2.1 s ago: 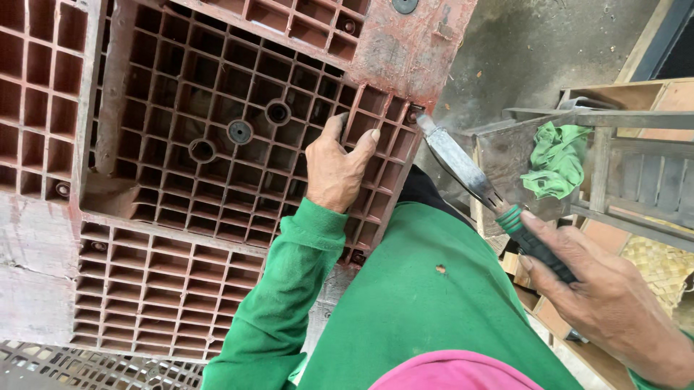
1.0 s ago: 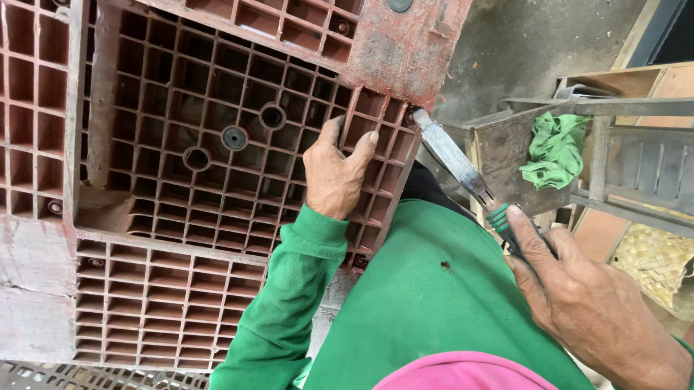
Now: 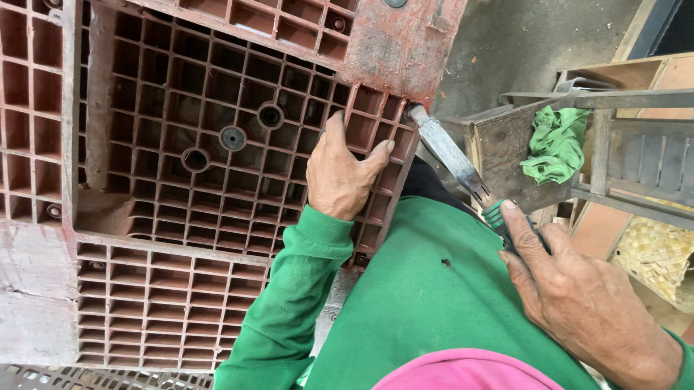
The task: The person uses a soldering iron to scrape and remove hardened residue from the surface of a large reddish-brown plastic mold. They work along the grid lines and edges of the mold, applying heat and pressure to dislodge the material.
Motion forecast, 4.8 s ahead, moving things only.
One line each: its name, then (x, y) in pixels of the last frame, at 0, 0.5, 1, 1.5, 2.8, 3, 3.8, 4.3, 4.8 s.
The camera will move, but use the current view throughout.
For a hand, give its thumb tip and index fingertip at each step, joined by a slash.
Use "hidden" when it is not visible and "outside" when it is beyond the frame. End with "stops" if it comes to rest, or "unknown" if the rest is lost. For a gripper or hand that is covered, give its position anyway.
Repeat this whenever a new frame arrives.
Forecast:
soldering iron with green and black handle: (496, 214) (506, 238) (512, 216) (521, 195) (521, 184) (517, 190) (499, 202) (505, 209) (502, 199)
right hand: (507, 267)/(509, 204) (522, 291)/(523, 233) (529, 277)/(526, 214) (553, 252)/(536, 190) (554, 242)/(528, 178) (546, 249)/(527, 185) (533, 243)/(519, 202) (535, 249)/(527, 205) (565, 245)/(523, 222)

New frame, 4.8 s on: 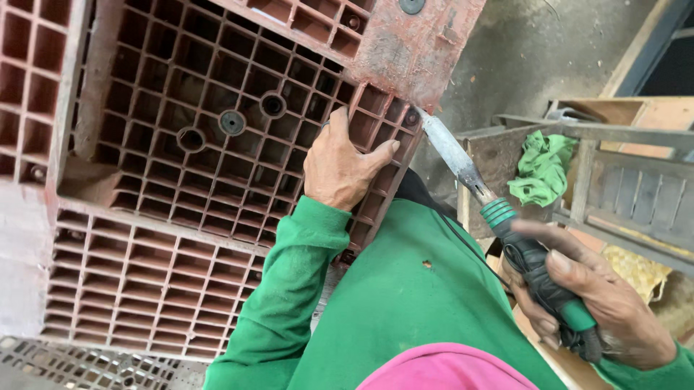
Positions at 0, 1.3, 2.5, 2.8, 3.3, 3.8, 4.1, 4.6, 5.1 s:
soldering iron with green and black handle: (498, 212) (504, 199) (490, 149) (476, 144) (448, 159) (451, 168) (457, 179) (482, 189) (478, 179)
left hand: (395, 145)/(352, 119) (349, 103)/(321, 96) (331, 134)/(320, 116) (333, 121)/(322, 110) (343, 104)/(342, 111) (342, 105)/(340, 111) (350, 112)/(336, 103) (345, 117)/(340, 106) (344, 116)/(340, 107)
right hand: (555, 261)/(516, 237) (497, 246)/(553, 213) (526, 150)/(573, 134) (511, 140)/(576, 130) (470, 155)/(510, 138) (474, 166)/(518, 145) (493, 185)/(526, 169) (523, 219)/(549, 193) (518, 197)/(555, 186)

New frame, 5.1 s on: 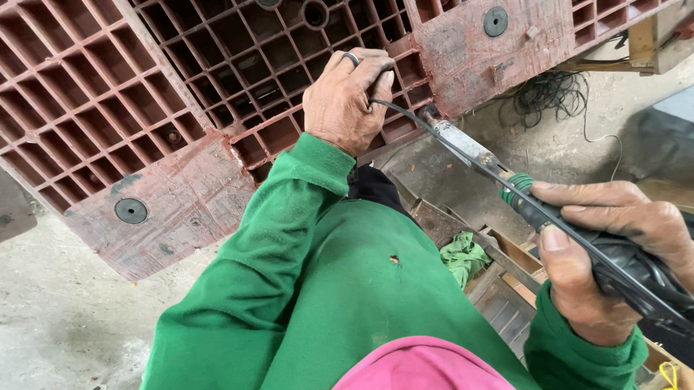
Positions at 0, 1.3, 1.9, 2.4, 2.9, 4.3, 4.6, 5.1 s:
soldering iron with green and black handle: (517, 190) (492, 186) (536, 146) (538, 137) (539, 155) (505, 145) (500, 128) (497, 137)
left hand: (390, 75)/(391, 65) (391, 77)/(391, 65) (393, 81)/(393, 66) (392, 79)/(393, 67) (393, 79)/(393, 66) (388, 74)/(392, 58) (382, 77)/(389, 56) (383, 77)/(391, 44)
right hand: (555, 218)/(584, 223) (496, 226)/(526, 214) (593, 152)/(618, 150) (597, 134)/(622, 131) (599, 168)/(613, 166) (524, 166)/(559, 167) (530, 149)/(563, 146) (493, 183)/(530, 168)

